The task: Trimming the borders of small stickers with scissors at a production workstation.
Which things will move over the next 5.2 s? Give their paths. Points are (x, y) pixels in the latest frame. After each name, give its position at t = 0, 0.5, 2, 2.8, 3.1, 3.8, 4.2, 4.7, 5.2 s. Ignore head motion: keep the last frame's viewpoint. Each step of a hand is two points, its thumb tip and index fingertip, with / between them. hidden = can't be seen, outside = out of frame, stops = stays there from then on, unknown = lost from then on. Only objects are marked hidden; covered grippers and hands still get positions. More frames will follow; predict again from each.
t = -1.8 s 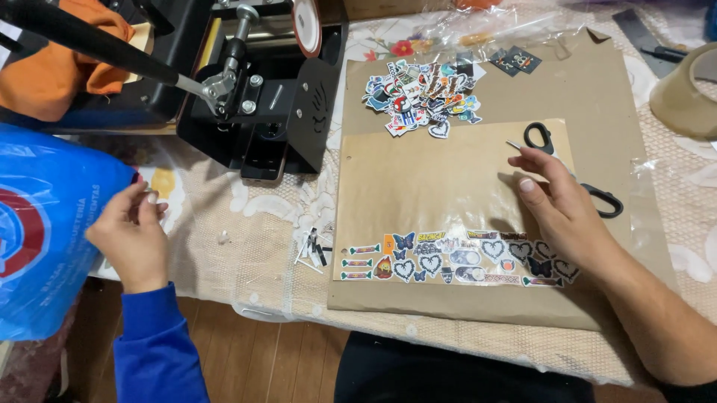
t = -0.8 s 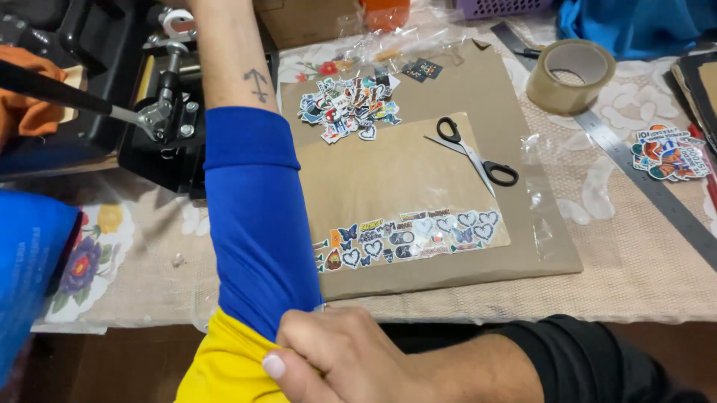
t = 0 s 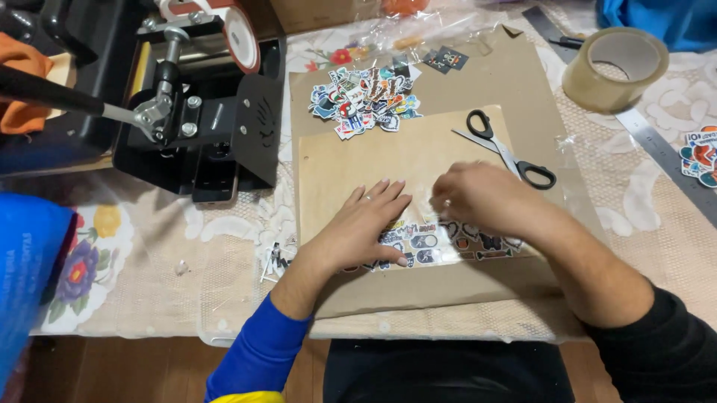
black-handled scissors: (502, 149) (497, 156) (517, 150) (507, 154) (510, 154) (506, 165) (492, 187) (501, 173) (534, 159)
small reddish lettered sticker: (464, 209) (464, 209) (464, 209) (464, 209) (468, 194) (474, 194) (466, 211) (454, 187) (456, 189)
left hand: (409, 266)/(410, 196) (453, 252)/(455, 193) (450, 226)/(452, 186) (456, 196)/(462, 191) (461, 193)/(462, 196) (466, 199)/(470, 203) (460, 194)/(467, 184) (443, 185)/(453, 181) (446, 187)/(458, 188)
right hand: (444, 210)/(433, 198) (496, 179)/(508, 155) (499, 158)/(515, 141) (487, 163)/(502, 148) (491, 159)/(506, 148) (490, 169)/(487, 171) (476, 201)/(476, 207) (482, 184)/(481, 175) (510, 161)/(520, 160)

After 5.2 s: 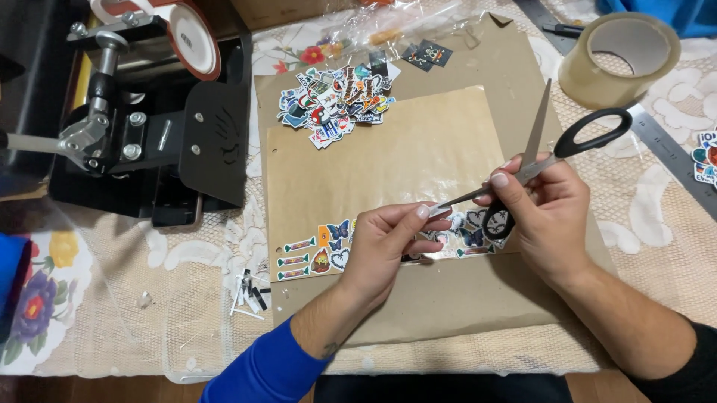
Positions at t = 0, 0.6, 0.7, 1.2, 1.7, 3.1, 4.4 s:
black-handled scissors: (524, 174) (512, 177) (509, 174) (487, 180) (476, 187) (526, 156) (478, 173)
left hand: (425, 209)/(440, 206) (431, 215)/(443, 210) (430, 214)/(446, 209) (430, 217)/(444, 211) (429, 215)/(444, 212) (378, 181)/(386, 165) (424, 230)/(427, 206)
right hand: (497, 178)/(508, 176) (485, 183)/(490, 177) (486, 177)/(489, 175) (476, 181)/(471, 184) (468, 181)/(459, 194) (504, 155)/(509, 156) (458, 184)/(457, 178)

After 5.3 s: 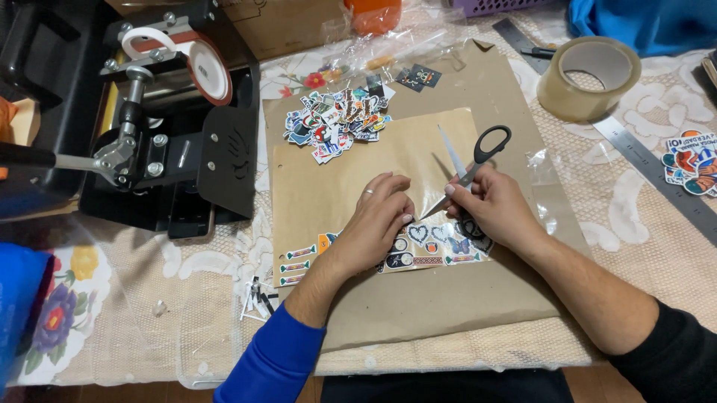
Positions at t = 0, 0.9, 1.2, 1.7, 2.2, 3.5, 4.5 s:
black-handled scissors: (466, 179) (449, 217) (452, 216) (472, 194) (508, 181) (468, 188) (490, 178)
small dark lettered sticker: (412, 223) (430, 239) (437, 238) (431, 215) (432, 213) (436, 224) (412, 203)
left hand: (409, 215)/(408, 216) (429, 238)/(430, 235) (434, 240)/(435, 236) (416, 213)/(431, 201) (424, 217)/(433, 215) (430, 221)/(444, 222) (400, 206)/(419, 203)
right hand: (449, 190)/(450, 188) (438, 223)/(440, 234) (437, 223)/(439, 233) (447, 206)/(450, 208) (479, 187)/(487, 177) (454, 187)/(450, 197) (468, 182)/(475, 182)

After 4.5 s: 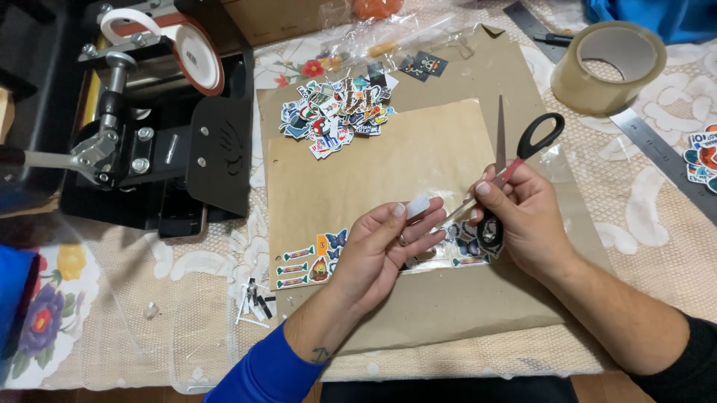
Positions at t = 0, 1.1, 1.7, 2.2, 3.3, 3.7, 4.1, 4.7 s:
black-handled scissors: (501, 179) (554, 152) (526, 151) (446, 173) (444, 176) (442, 178) stops
left hand: (404, 209)/(424, 206) (368, 182)/(372, 173) (353, 157)/(360, 134) (398, 270)/(396, 205) (384, 228)/(396, 218) (395, 235)/(401, 222) (394, 228)/(396, 228) (390, 229)/(390, 230)
right hand: (477, 183)/(484, 183) (523, 150)/(535, 155) (505, 171)/(507, 162) (432, 190)/(429, 178) (427, 192)/(427, 183) (427, 195)/(424, 187) stops

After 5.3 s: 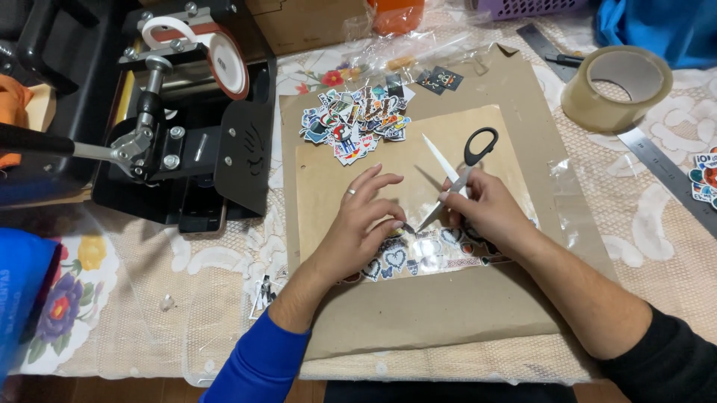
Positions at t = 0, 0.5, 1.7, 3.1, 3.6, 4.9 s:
black-handled scissors: (458, 184) (447, 221) (481, 188) (470, 187) (498, 177) (447, 196)
small pale sticker: (408, 228) (420, 244) (414, 221) (395, 217) hidden hidden
left hand: (401, 222)/(401, 222) (410, 236)/(412, 231) (406, 221)/(421, 225) (389, 212)/(402, 220) (357, 158)/(364, 148) (394, 226)/(394, 228)
right hand: (440, 196)/(442, 195) (427, 234)/(429, 238) (454, 199)/(460, 191) (445, 201)/(449, 191) (470, 183)/(476, 179) (433, 208)/(431, 201)

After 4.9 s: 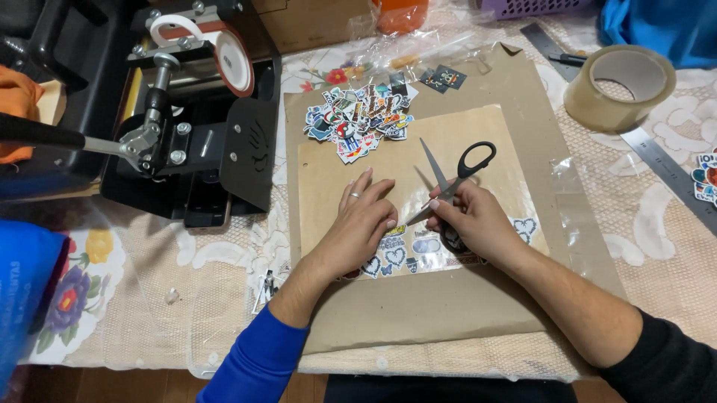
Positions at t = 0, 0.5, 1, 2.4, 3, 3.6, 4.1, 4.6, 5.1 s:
black-handled scissors: (447, 193) (448, 193) (450, 190) (459, 201) (501, 178) (487, 181) (472, 187) (460, 195) (488, 181)
small yellow lettered sticker: (395, 231) (395, 231) (395, 231) (421, 221) (420, 209) (425, 214) (425, 214) (423, 217) (404, 204)
left hand: (395, 222)/(394, 224) (397, 226)/(394, 226) (398, 225)/(394, 226) (413, 227)/(421, 208) (415, 215)/(426, 206) (419, 217)/(431, 212) (413, 214)/(425, 208) (409, 216)/(421, 211) (391, 205)/(407, 203)
right hand: (433, 204)/(431, 198) (434, 202)/(431, 197) (434, 202)/(432, 196) (434, 215)/(435, 218) (467, 183)/(478, 178) (457, 189)/(469, 184) (452, 188)/(453, 188) (448, 189)/(444, 196) (460, 189)/(468, 187)

